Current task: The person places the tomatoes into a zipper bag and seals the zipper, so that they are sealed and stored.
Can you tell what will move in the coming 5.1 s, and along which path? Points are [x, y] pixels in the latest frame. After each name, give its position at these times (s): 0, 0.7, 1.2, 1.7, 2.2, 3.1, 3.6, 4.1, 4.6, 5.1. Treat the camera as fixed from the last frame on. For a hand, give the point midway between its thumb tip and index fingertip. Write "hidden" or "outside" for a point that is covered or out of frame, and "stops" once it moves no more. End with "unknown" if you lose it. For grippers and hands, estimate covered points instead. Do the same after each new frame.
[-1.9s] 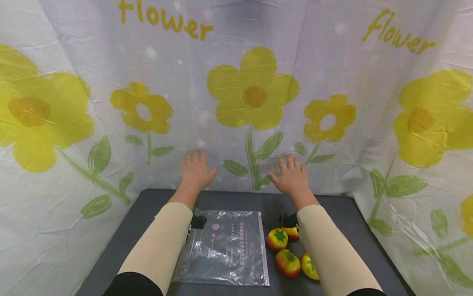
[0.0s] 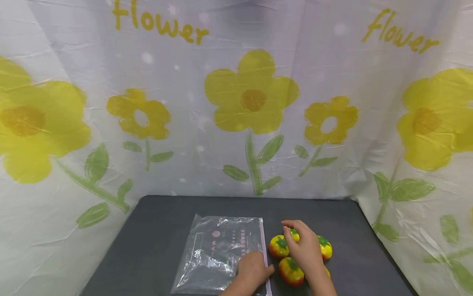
clear zipper bag: [222, 255] [222, 252] [220, 247] [220, 246] [217, 245] [219, 243] stops
left hand: [262, 265] [260, 265] [251, 258] [246, 255] [233, 245] [231, 241] stops
right hand: [278, 224] [277, 230] [263, 242] [256, 244] [256, 245] [259, 231] [291, 236] [318, 241] [316, 245] [316, 240]

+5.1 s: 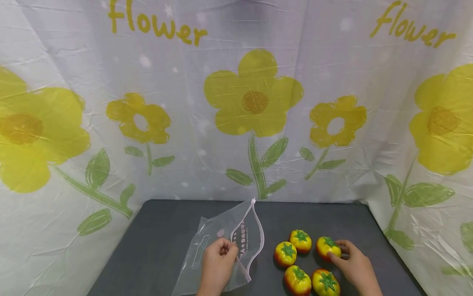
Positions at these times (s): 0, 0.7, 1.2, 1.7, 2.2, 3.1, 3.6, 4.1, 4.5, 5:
yellow-red tomato: [328, 249] [302, 238] [271, 235] [257, 238] [253, 248] [233, 245] stops
right hand: [324, 247] [299, 236] [270, 233] [256, 234] [255, 235] [299, 235] stops

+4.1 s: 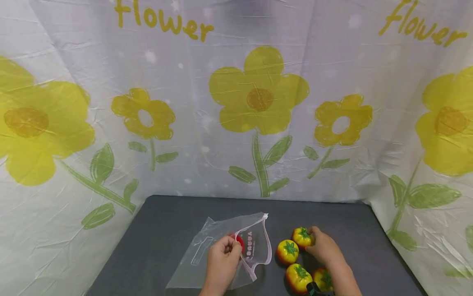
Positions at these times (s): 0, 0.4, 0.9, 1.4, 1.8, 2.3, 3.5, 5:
yellow-red tomato: [303, 238] [303, 238] [304, 235] [288, 236] [270, 243] [254, 259] stops
right hand: [302, 240] [302, 240] [303, 237] [286, 239] [266, 243] [266, 246] [286, 248] [286, 243]

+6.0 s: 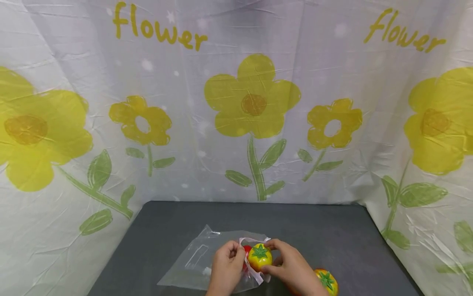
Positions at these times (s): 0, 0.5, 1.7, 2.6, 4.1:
yellow-red tomato: [259, 257] [250, 254] [244, 255] stops
yellow-red tomato: [326, 283] [326, 283] [326, 283] [323, 282] [285, 258]
left hand: [240, 251] [238, 250] [233, 247] [229, 247] [228, 251]
right hand: [258, 257] [255, 252] [261, 241] [314, 278] [284, 253]

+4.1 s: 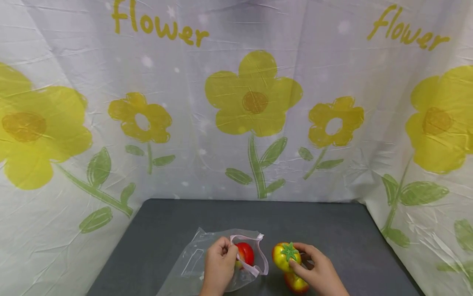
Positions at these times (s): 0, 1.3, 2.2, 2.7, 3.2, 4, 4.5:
yellow-red tomato: [286, 257] [245, 260] [251, 261] [252, 261] [251, 264] [253, 266] [252, 269]
yellow-red tomato: [296, 281] [296, 281] [296, 278] [296, 277] [290, 274] [291, 272] [281, 277]
right hand: [285, 251] [252, 255] [267, 259] [289, 277] [284, 274] [285, 271] [276, 275]

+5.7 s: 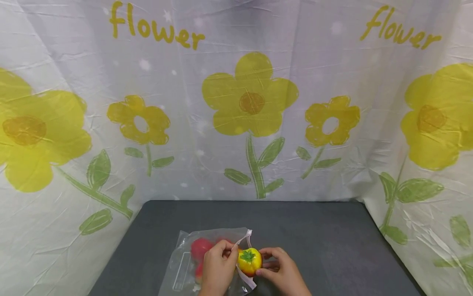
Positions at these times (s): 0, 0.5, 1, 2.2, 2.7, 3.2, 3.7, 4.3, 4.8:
clear zipper bag: [208, 264] [207, 266] [206, 266] [217, 264] [221, 259] [224, 252] [242, 238] [253, 239] [248, 243]
yellow-red tomato: [249, 261] [242, 269] [239, 270] [244, 263] [243, 265] [248, 251] [254, 236] [266, 236] [265, 241]
left hand: [234, 248] [232, 248] [230, 245] [235, 214] [242, 233] [244, 215] [224, 188] [204, 218] [204, 220]
right hand: [253, 260] [246, 262] [245, 264] [244, 293] unknown

